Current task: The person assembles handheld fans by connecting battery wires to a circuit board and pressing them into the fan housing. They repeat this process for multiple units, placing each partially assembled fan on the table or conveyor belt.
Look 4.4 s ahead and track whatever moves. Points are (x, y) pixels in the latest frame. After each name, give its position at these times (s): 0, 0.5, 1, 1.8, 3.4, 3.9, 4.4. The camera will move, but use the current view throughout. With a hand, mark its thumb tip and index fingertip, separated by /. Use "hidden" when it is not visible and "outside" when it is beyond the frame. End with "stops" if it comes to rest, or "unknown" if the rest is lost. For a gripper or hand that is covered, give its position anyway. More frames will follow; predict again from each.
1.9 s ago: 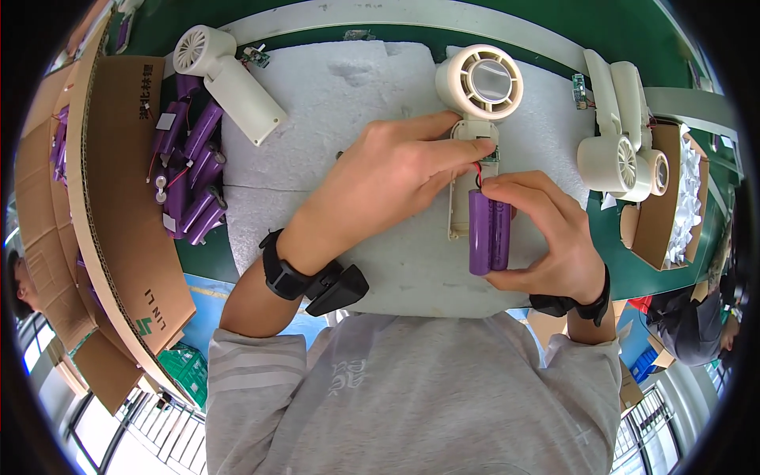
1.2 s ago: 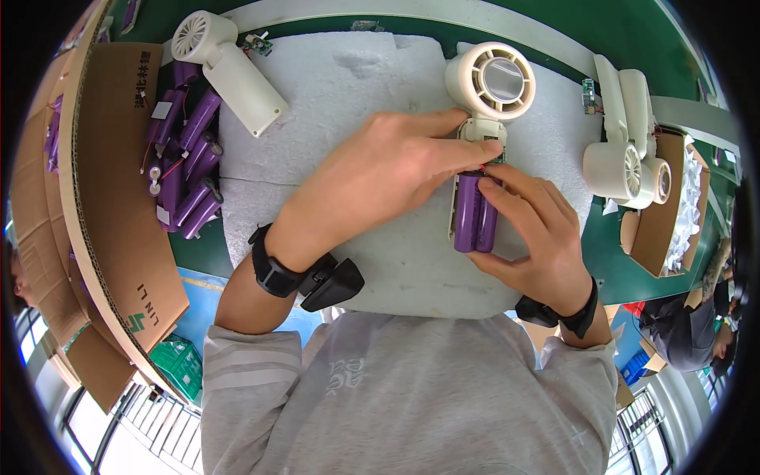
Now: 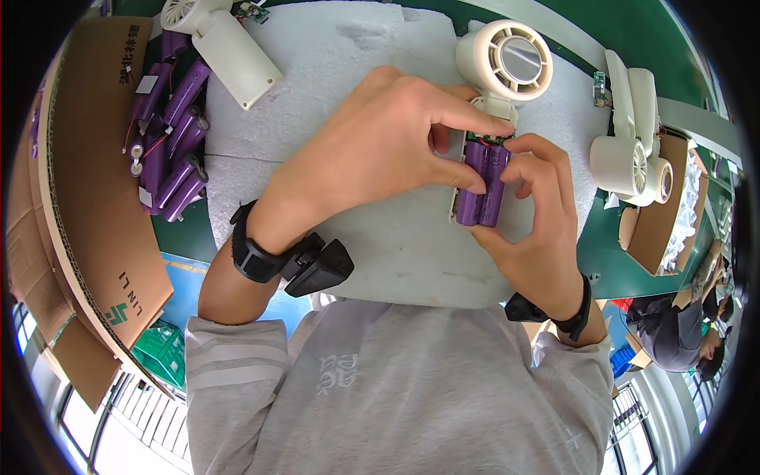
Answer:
cream handheld fan housing: (495, 113) (504, 108) (544, 33) hidden hidden hidden hidden
purple battery pack: (482, 184) (487, 186) (532, 88) (692, 80) stops
cream handheld fan housing: (221, 42) (221, 42) (221, 42) (220, 14) (505, 116) stops
purple battery pack: hidden hidden hidden hidden (572, 188) (529, 155) (525, 170)
small green circuit board: (253, 12) (253, 12) (253, 12) (253, 12) (253, 12) (444, 112) (468, 131)
left hand: (469, 185)/(509, 133) (463, 175)/(501, 126) (474, 112)/(492, 56) (270, 17)/outside (449, 158)/(515, 91) (475, 154)/(491, 112) (459, 150)/(496, 128)
right hand: (477, 216)/(503, 175) (475, 217)/(489, 146) (518, 131)/(543, 76) (500, 113)/(510, 77) (580, 148)/(546, 133) (496, 139)/(511, 126) (498, 151)/(511, 139)

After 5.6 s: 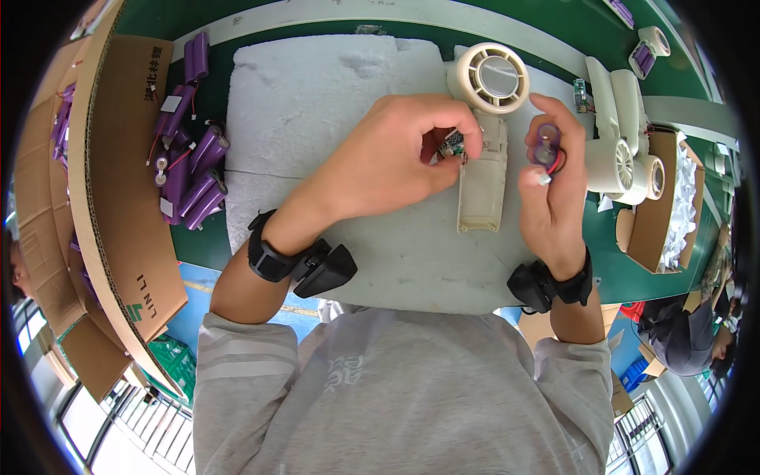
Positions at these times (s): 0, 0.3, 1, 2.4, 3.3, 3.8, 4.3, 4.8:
purple battery pack: (546, 150) (539, 145) hidden (519, 175) (513, 180) (510, 179) (508, 179) (516, 190)
small green circuit board: (452, 145) (454, 148) (457, 132) (467, 128) (494, 140) (493, 138) (491, 135) (487, 144)
left hand: (453, 167)/(465, 155) (476, 173)/(468, 158) (475, 151)/(470, 143) (451, 154)/(475, 117) (453, 149)/(479, 130) (451, 148)/(478, 131) (449, 149)/(475, 131) (458, 163)/(478, 129)
right hand: (506, 148)/(516, 112) (504, 149)/(492, 103) (494, 162)/(491, 147) (474, 166)/(476, 157) (482, 155)/(499, 119) (485, 153)/(492, 116) (482, 149)/(490, 117) (497, 154)/(498, 129)

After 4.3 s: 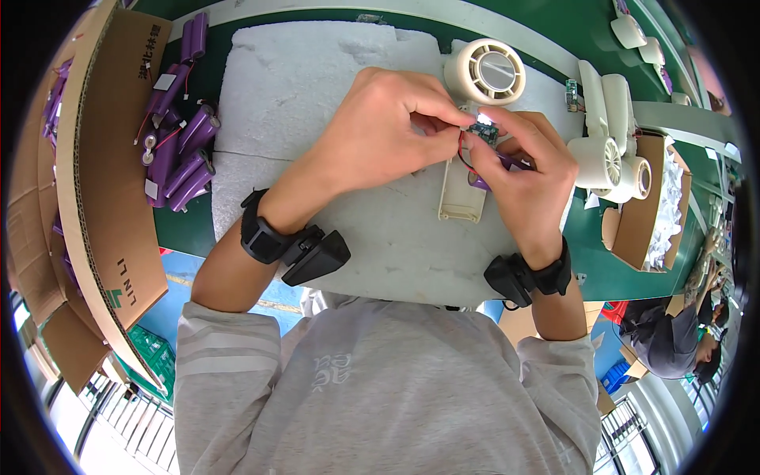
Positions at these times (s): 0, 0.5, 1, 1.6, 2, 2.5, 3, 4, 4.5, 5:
cream handheld fan housing: (474, 125) (474, 125) (474, 125) (472, 127) (474, 127) (475, 128) (477, 124) (478, 124) (461, 111) (465, 111)
purple battery pack: (499, 170) (507, 181) (503, 175) (501, 182) (515, 172) (512, 178) (515, 176) (518, 180) (507, 198) (522, 201)
small green circuit board: (481, 131) (476, 136) (471, 136) (470, 142) (475, 137) (470, 140) (472, 137) (474, 136) (460, 124) (463, 131)
left hand: (441, 138)/(468, 122) (450, 153)/(470, 121) (452, 155)/(460, 127) (454, 139)/(479, 131) (453, 148)/(486, 132) (455, 155)/(479, 136) (454, 150)/(479, 134) (459, 146)/(487, 132) (441, 135)/(472, 117) (455, 145)/(472, 120)
right hand: (473, 141)/(483, 110) (488, 146)/(490, 121) (483, 146)/(485, 125) (484, 152)/(494, 131) (513, 191)/(524, 161) (521, 197)/(526, 188) (524, 193)/(526, 185) (668, 225)/(678, 208) (498, 207)/(492, 140) (533, 267)/(489, 148)

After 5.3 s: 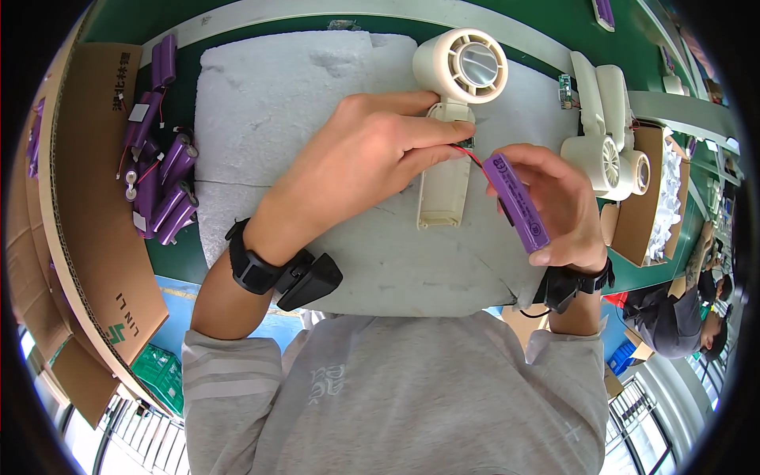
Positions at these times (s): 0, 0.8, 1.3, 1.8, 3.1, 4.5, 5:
cream handheld fan housing: (452, 121) (458, 124) (459, 124) (460, 124) outside stops
purple battery pack: (515, 203) (457, 203) (455, 199) (453, 192) outside stops
purple battery pack: hidden hidden hidden hidden hidden (428, 44) (494, 150)
left hand: (444, 159)/(465, 132) (443, 154)/(475, 134) (450, 155)/(478, 133) (443, 186)/(476, 137) (262, 82)/(257, 32) (434, 47)/(415, 8) (492, 169)/(511, 111)
right hand: (527, 266)/(496, 140) (457, 239)/(465, 168) (458, 231)/(461, 183) (454, 231)/(467, 179) (505, 158)/(523, 102) (501, 56)/(497, 52) (496, 170)/(502, 115)

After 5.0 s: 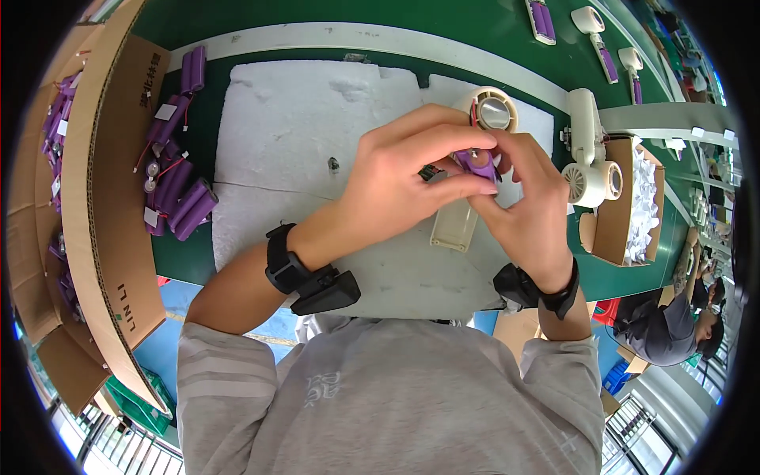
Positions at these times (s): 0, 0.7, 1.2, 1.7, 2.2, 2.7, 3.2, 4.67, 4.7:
purple battery pack: (477, 163) (522, 181) (492, 203) (489, 202) (487, 209) (483, 210) (521, 200) (510, 206) (510, 206)
small green circuit board: (429, 172) (438, 183) (444, 170) (447, 182) (452, 189) (441, 176) (440, 173) (453, 162) (453, 162)
left hand: (477, 178)/(490, 128) (448, 202)/(454, 176) (453, 191)/(457, 172) (442, 199)/(452, 178) (437, 192)/(457, 185) (440, 196)/(446, 184) (442, 191)/(449, 180) (439, 187)/(462, 158) (439, 187)/(461, 158)
right hand: (480, 182)/(484, 135) (492, 170)/(508, 154) (463, 190)/(477, 180) (464, 196)/(474, 178) (467, 204)/(469, 175) (463, 206)/(462, 177) (487, 197)/(490, 187) (473, 196)/(469, 186) (473, 196)/(469, 185)

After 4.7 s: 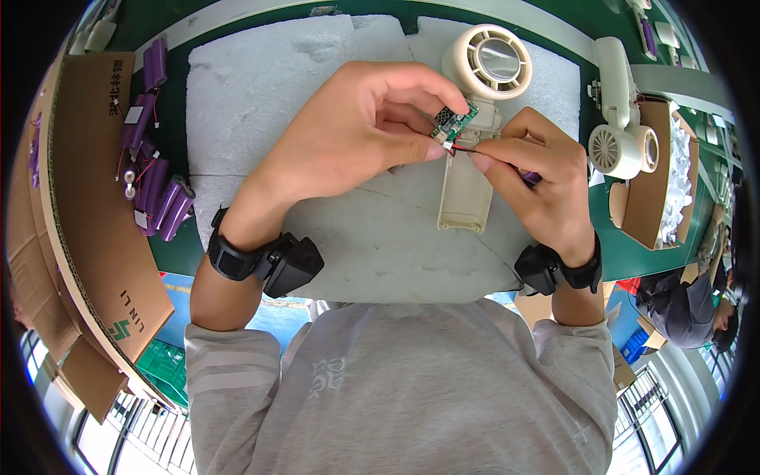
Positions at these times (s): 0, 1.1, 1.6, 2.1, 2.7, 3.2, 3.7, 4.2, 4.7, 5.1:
purple battery pack: (528, 176) (525, 174) (530, 166) (524, 165) (527, 152) (524, 160) (522, 166) (529, 160) stops
small green circuit board: (454, 122) (476, 133) (488, 128) (488, 137) (475, 134) stops
left hand: (438, 153)/(464, 117) (442, 145)/(476, 116) (446, 142)/(472, 119) (455, 153)/(474, 127) (454, 164)/(476, 118) stops
right hand: (483, 161)/(478, 148) (479, 149)/(490, 126) (482, 143)/(497, 111) (481, 147)/(496, 115) (492, 149)/(497, 126) (485, 150)/(490, 129) (487, 149)/(489, 127) (488, 144)/(490, 120) stops

